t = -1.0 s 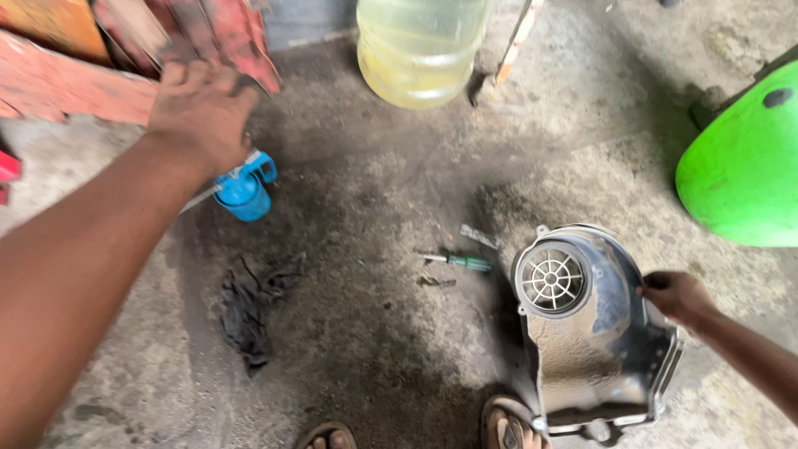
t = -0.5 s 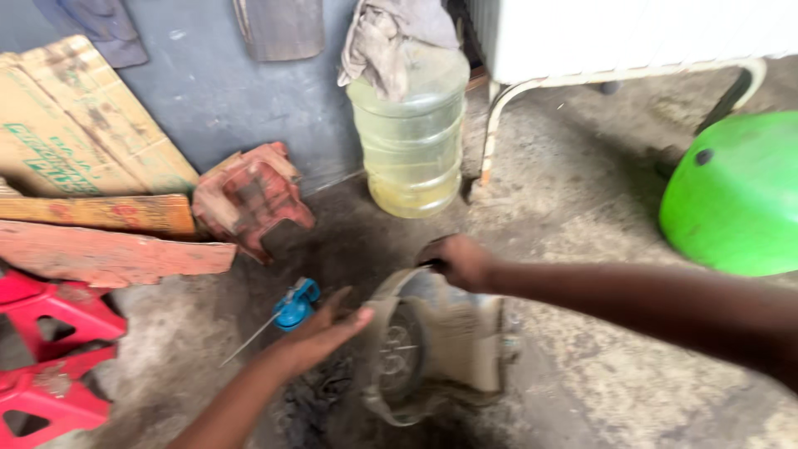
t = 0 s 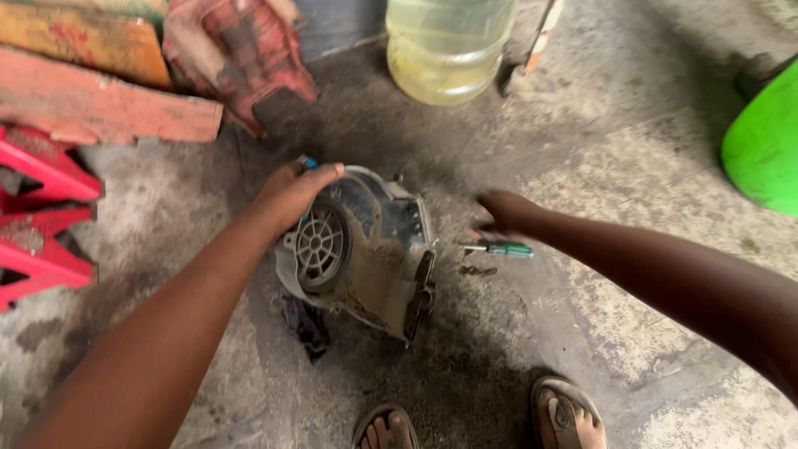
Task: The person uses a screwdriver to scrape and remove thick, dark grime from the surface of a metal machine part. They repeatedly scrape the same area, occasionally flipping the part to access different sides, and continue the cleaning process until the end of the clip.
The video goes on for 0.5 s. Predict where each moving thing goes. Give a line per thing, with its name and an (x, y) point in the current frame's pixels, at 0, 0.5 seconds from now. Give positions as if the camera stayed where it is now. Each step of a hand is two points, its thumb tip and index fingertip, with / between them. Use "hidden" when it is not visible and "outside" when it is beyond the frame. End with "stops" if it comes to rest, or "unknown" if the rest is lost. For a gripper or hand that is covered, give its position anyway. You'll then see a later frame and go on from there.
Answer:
grimy metal engine cover with round vent: (359, 256) (357, 228)
green-handled screwdriver: (499, 248) (457, 238)
left hand: (342, 170)/(317, 173) (339, 145)/(328, 155)
right hand: (469, 229)/(471, 200) (473, 246)/(475, 244)

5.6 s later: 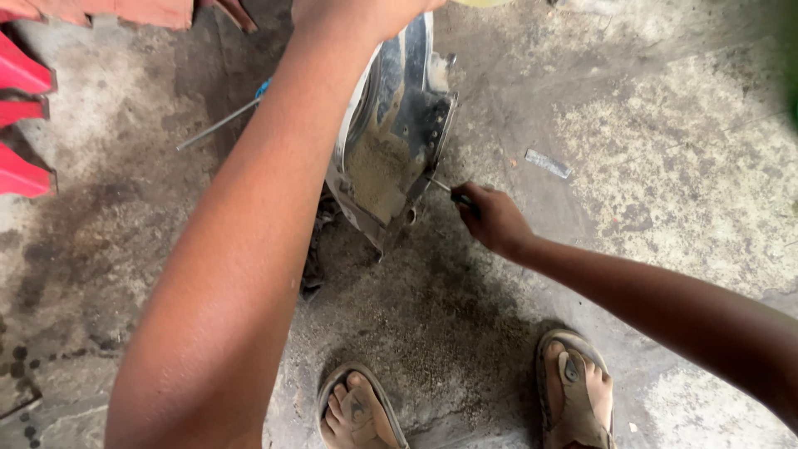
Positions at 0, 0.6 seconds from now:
left hand: outside (449, 20)/outside

